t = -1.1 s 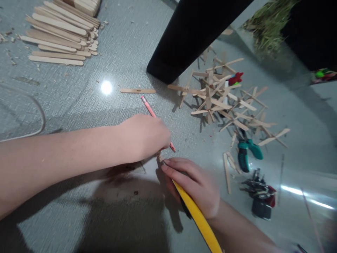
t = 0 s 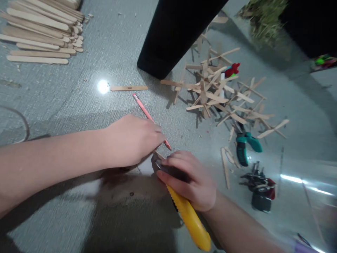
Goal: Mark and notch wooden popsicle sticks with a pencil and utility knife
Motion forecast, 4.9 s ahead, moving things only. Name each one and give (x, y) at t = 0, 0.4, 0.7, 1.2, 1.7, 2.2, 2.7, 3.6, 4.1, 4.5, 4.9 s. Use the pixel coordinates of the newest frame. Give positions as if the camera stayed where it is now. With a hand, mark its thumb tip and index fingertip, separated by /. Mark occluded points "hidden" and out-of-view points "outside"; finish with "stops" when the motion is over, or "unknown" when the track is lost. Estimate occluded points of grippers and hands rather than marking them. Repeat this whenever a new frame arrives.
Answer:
yellow utility knife: (183, 207) (184, 213) (178, 226) (186, 224) (199, 216) (202, 208) (190, 182) (180, 171) (188, 172) (188, 171) (182, 173)
wooden popsicle stick: (157, 154) (157, 152) (165, 163) (163, 159) (167, 155) (173, 149) (182, 143) (177, 149) (178, 144) (176, 142) (179, 149)
left hand: (144, 145)/(149, 148) (155, 147)/(151, 151) (158, 149)/(142, 164) (160, 151)/(154, 161) (166, 149)/(166, 158) (167, 143)/(170, 153) (164, 138)/(175, 144) (163, 144)/(171, 154) (171, 136)/(172, 145) (172, 138)/(169, 143) (166, 144)/(173, 153)
right hand: (162, 170)/(161, 169) (164, 179)/(159, 182) (157, 187)/(155, 193) (159, 191)/(156, 194) (176, 184)/(170, 187) (184, 174)/(181, 177) (203, 175)/(172, 164) (175, 176)/(163, 175) (187, 171)/(177, 180) (189, 165)/(172, 175) (180, 176)/(172, 182)

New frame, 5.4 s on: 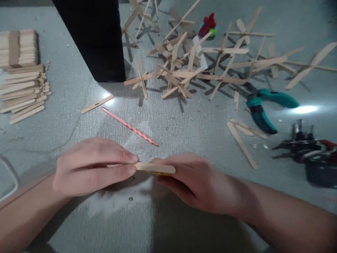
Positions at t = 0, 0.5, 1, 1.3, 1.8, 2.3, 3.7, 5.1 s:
yellow utility knife: (161, 174) (155, 164) (153, 161) (153, 158) (163, 158) (158, 157) (185, 152) hidden
wooden popsicle stick: (143, 167) (141, 168) (139, 166) (138, 164) (135, 161) (131, 159) (143, 150) (142, 147)
left hand: (133, 171)/(133, 173) (125, 173)/(130, 173) (127, 169)/(130, 172) (130, 165)/(125, 172) unknown
right hand: (158, 178)/(147, 174) (163, 170)/(151, 162) (160, 169)/(153, 166) (161, 166)/(153, 160) (161, 162)/(154, 154) (161, 158)/(155, 151) (174, 153)/(159, 137) (174, 169)/(157, 158)

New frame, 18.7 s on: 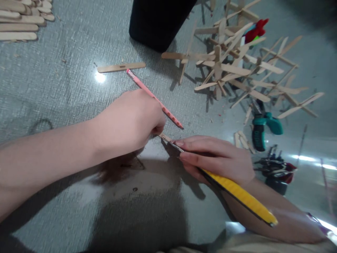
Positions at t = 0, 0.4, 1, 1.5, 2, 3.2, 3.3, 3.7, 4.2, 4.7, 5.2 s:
yellow utility knife: (224, 185) (217, 186) (209, 188) (204, 196) (211, 195) hidden hidden (170, 181) (211, 183) (282, 187) (262, 183)
wooden popsicle stick: hidden hidden (162, 136) (163, 136) (163, 136) (163, 188) (162, 188) (201, 174) (172, 132) (166, 145) (161, 145)

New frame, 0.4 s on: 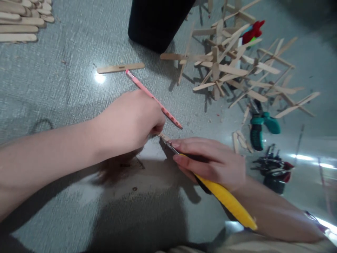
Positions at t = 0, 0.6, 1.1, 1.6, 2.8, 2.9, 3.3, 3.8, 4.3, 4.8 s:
yellow utility knife: (215, 185) (207, 187) (202, 194) (210, 193) hidden hidden (169, 180) (209, 182) (278, 185) (259, 181)
wooden popsicle stick: hidden (161, 135) (162, 136) (162, 136) (162, 188) (161, 187) (199, 172) (171, 132) (165, 144) (160, 145)

